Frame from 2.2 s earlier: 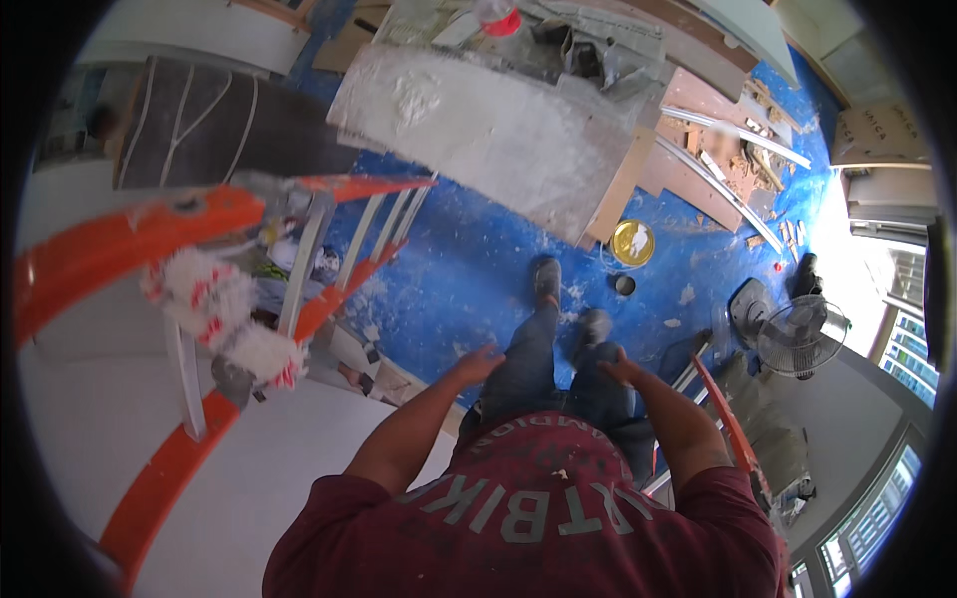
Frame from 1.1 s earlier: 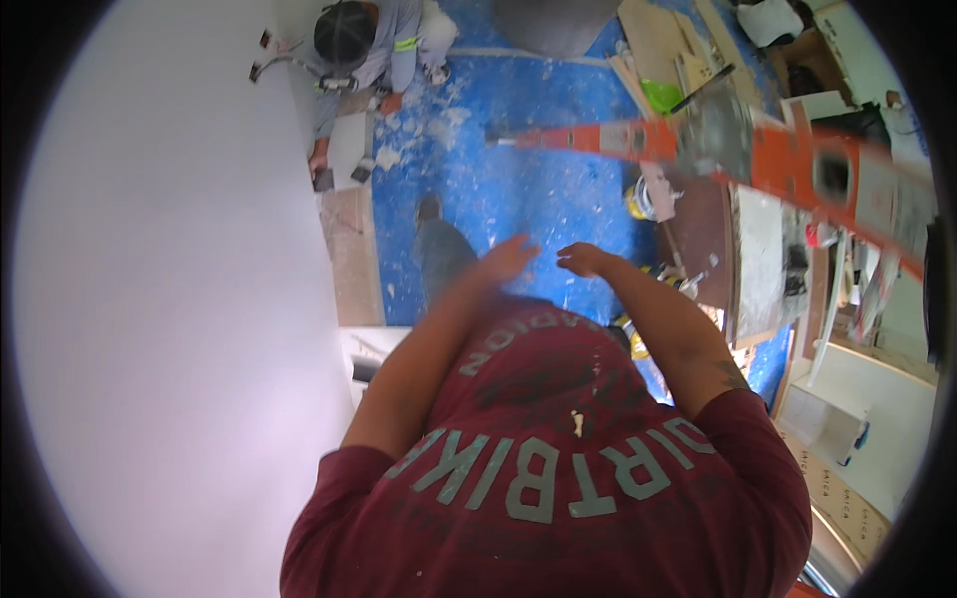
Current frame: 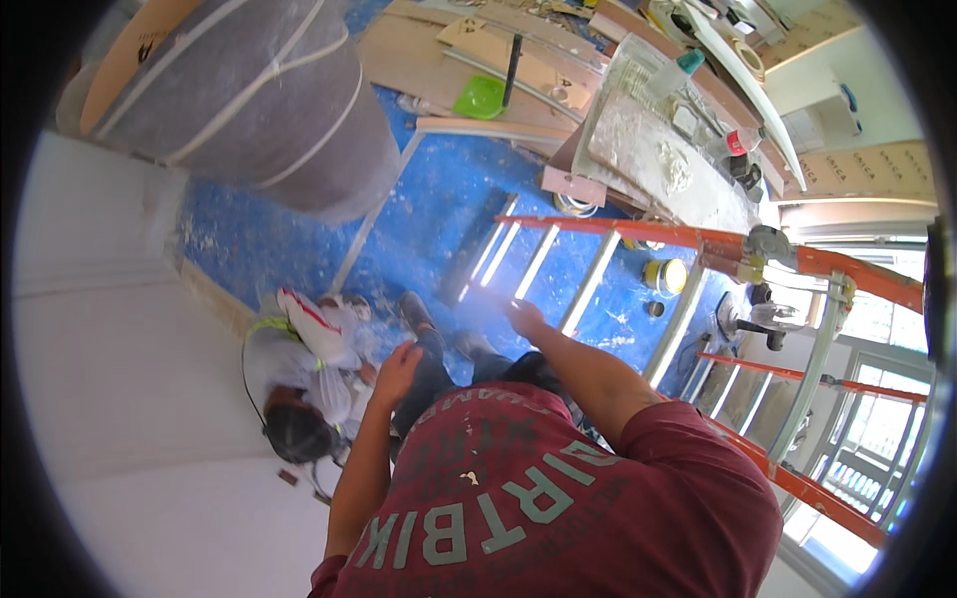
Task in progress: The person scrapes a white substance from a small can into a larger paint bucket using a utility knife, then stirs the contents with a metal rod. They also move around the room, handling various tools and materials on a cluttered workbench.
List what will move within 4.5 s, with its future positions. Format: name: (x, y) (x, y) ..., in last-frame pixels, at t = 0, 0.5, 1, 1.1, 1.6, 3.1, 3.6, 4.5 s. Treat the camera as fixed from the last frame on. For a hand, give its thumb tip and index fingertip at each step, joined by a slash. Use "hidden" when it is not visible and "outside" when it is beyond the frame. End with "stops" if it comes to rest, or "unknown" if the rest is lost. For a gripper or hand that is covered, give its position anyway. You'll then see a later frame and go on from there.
left hand: (418, 352)/(411, 342) (396, 213)/(393, 208) (419, 99)/(405, 100) (413, 66)/(397, 71) (398, 25)/(387, 32) outside outside outside
right hand: (502, 310)/(502, 298) (538, 274)/(534, 281) (525, 101)/(530, 108) (521, 86)/(527, 94) outside/(473, 6) outside outside outside

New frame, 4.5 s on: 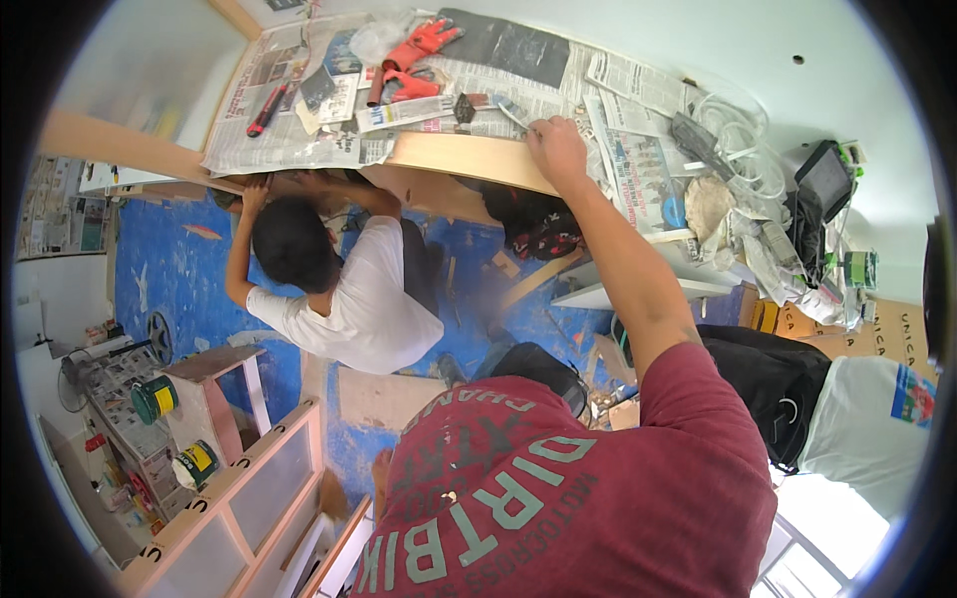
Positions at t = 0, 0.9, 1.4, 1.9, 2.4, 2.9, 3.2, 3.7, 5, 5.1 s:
large newspaper sheet: (464, 109) (463, 135) (463, 135) (463, 135) (463, 135) hidden hidden hidden hidden hidden
left hand: (391, 446)/(387, 441) (380, 405)/(376, 402) (399, 439)/(398, 437) (417, 453)/(425, 453) (353, 492)/(358, 487) (415, 485)/(416, 484) (339, 478)/(346, 477) (235, 417)/(244, 416) (141, 301)/(149, 304) (140, 297)/(148, 299)
right hand: (531, 139)/(535, 128) (557, 247)/(554, 238) (460, 167)/(454, 155) (397, 359)/(387, 345) (329, 445)/(320, 428) (291, 434)/(283, 419) (245, 399)/(239, 383) (294, 331)/(306, 344) (200, 257)/(203, 268) (198, 253)/(201, 263)

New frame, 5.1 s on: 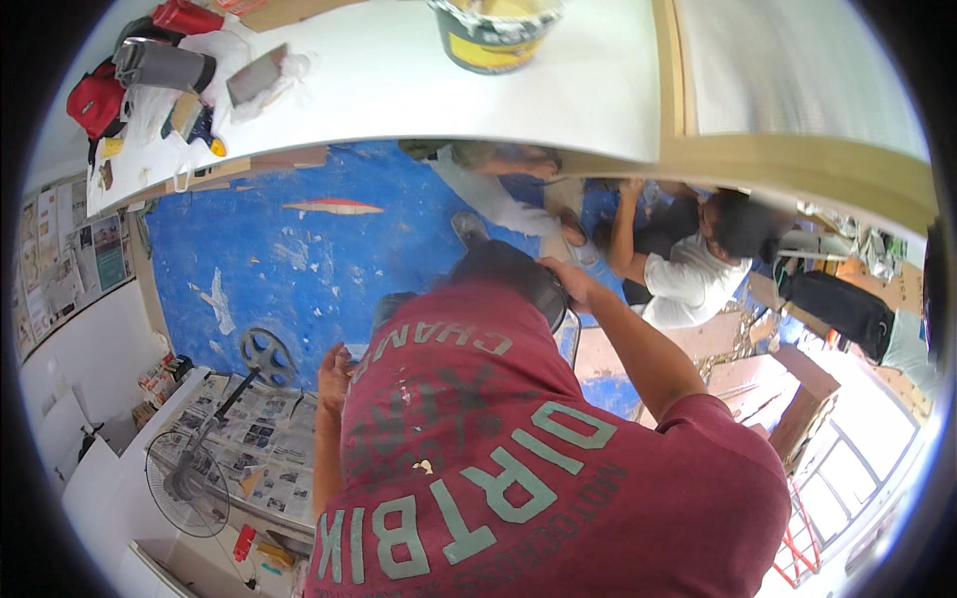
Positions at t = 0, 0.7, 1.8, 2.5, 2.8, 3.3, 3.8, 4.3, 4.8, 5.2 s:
wide metal scraper blade: (257, 75) (257, 75) (257, 75) (259, 75) (245, 82) (206, 118) (289, 124) (236, 130) (207, 173) (203, 152)
small blue scraper: hidden hidden hidden hidden (253, 75) (253, 75) (266, 70) (195, 80) (185, 122) (165, 124)
small clear plastic bag: (289, 75) (289, 75) (289, 75) (289, 75) (289, 75) (289, 75) (289, 75) (289, 75) (236, 100) (295, 87)
left hand: (342, 351)/(343, 345) (236, 281)/(241, 278) (230, 252)/(237, 249) (251, 86)/(257, 91) (250, 97)/(256, 99) (188, 141)/(196, 136) (296, 82)/(293, 84) (226, 93)/(236, 90) (202, 133)/(213, 134) (183, 135)/(192, 137)
right hand: (542, 261)/(527, 273) (443, 256)/(432, 264) (423, 258)/(409, 261) (496, 290)/(502, 291) (516, 307)/(519, 310) (552, 308)/(548, 308) (470, 352)/(470, 350) (444, 357)/(447, 358) (227, 133)/(235, 101) (317, 78)/(326, 77)

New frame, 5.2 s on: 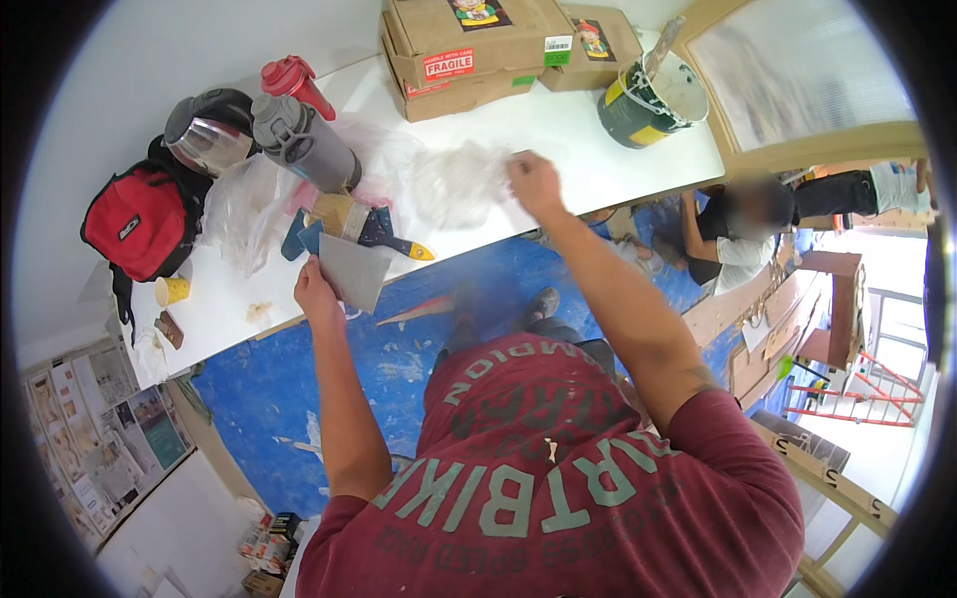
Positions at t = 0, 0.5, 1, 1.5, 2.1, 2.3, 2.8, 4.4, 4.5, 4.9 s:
wide metal scraper blade: (353, 271) (359, 239) (362, 237) (366, 237) (368, 232) (368, 232) hidden hidden hidden hidden
small clear plastic bag: (461, 181) (514, 150) (514, 150) (514, 150) (514, 150) (514, 150) hidden hidden hidden hidden
masking tape roll: (461, 191) (465, 172) (449, 156) (500, 166) (500, 166) (500, 166) (500, 166) hidden hidden hidden
left hand: (313, 256)/(327, 256) (317, 235)/(316, 249) (350, 252)/(336, 246) (459, 244)/(452, 225) (541, 330)/(532, 319) (600, 316)/(577, 301) (675, 293)/(646, 295) (776, 307)/(769, 305) (774, 310)/(767, 309) (799, 279)/(793, 282)
right hand: (506, 168)/(506, 167) (477, 212)/(484, 180) (461, 190)/(456, 180) (539, 274)/(548, 246) (581, 362)/(577, 360) (603, 373)/(596, 372) (644, 362)/(639, 364) (790, 391)/(785, 399) (793, 389)/(788, 397) (816, 340)/(811, 347)

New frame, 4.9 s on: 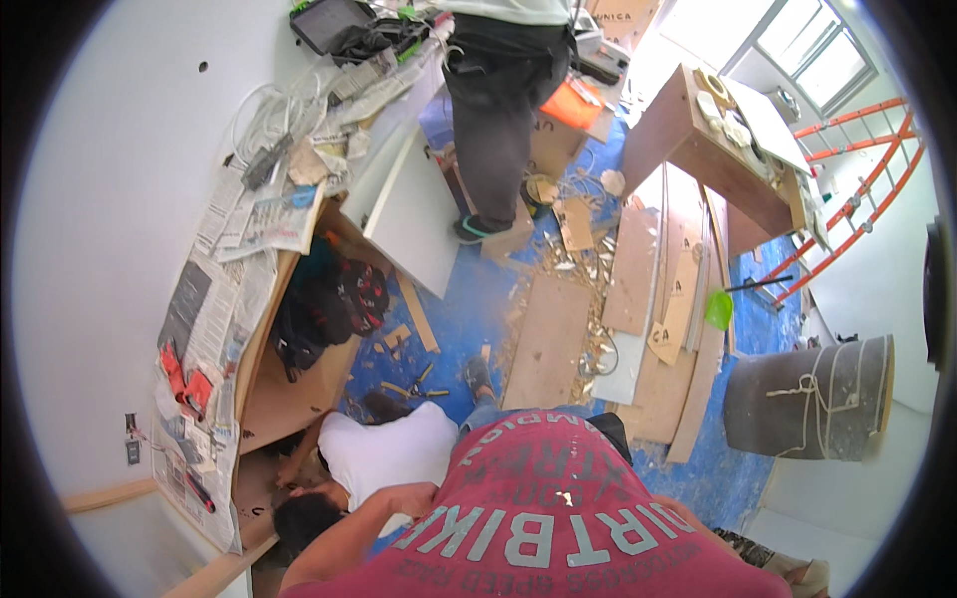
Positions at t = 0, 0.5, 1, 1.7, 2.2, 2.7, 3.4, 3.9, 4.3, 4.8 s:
round beige cloth pad: (308, 161) (308, 161) (308, 161) (308, 161) (308, 161) (308, 161) (308, 161) (324, 152) (298, 153) (256, 129)
newspaper sheet with blue picture: (280, 218) (280, 218) (280, 218) (280, 218) (280, 218) (280, 218) (280, 218) (280, 218) (315, 128) (293, 101)
left hand: (442, 514)/(447, 512) (466, 467)/(469, 470) (531, 398)/(527, 405) (544, 364)/(537, 375) (493, 409)/(487, 419) (506, 354)/(499, 351) (324, 160)/(313, 157) (339, 165)/(324, 154) (278, 170)/(276, 173) (228, 149)/(225, 147)
right hand: (615, 501)/(616, 506) (625, 452)/(623, 456) (648, 475)/(635, 475) (690, 432)/(687, 444) (686, 418)/(682, 427) (679, 329)/(675, 334) (630, 286)/(627, 289) (624, 330)/(622, 335) (627, 318)/(624, 322) (620, 313)/(617, 317)

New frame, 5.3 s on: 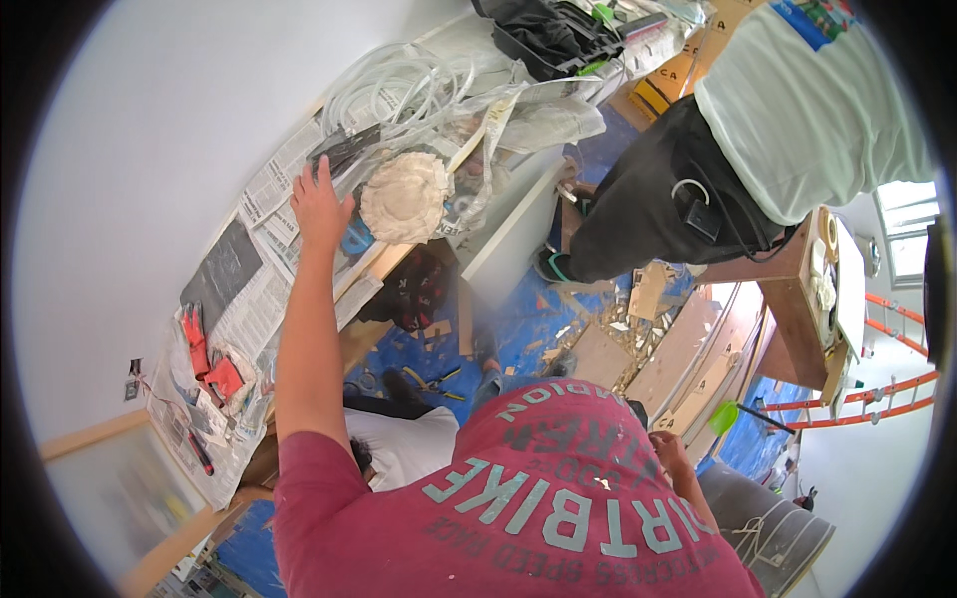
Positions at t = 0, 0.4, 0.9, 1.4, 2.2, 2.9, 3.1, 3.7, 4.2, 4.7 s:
red work glove: (196, 341) (196, 341) (196, 341) (196, 341) (201, 345) (170, 309) (207, 357) (214, 352) stops
dark gray sandpaper sheet: (221, 272) (221, 272) (221, 272) (221, 272) (221, 272) (182, 255) (227, 275) stops
bundle of gray strips: (347, 149) (313, 120) (352, 140) (372, 142) stops
coil of white cable: (392, 97) (386, 103) (411, 96) (407, 88) stops
left hand: (345, 188)/(328, 170) (311, 145)/(304, 151) (335, 169)/(334, 171) (329, 250)/(292, 246) (210, 309)/(199, 323) (177, 266)/(174, 260) (204, 326)/(206, 318) (490, 381)/(477, 374) (507, 410)/(505, 405) (531, 435)/(524, 439)
right hand: (653, 435)/(648, 435) (657, 438)/(652, 438) (661, 416)/(657, 415) (633, 340)/(634, 341) (658, 345)/(657, 347) (637, 327)/(641, 332) (643, 337)/(646, 341) (629, 349)/(632, 355) (642, 387)/(639, 389) (661, 406)/(656, 407)

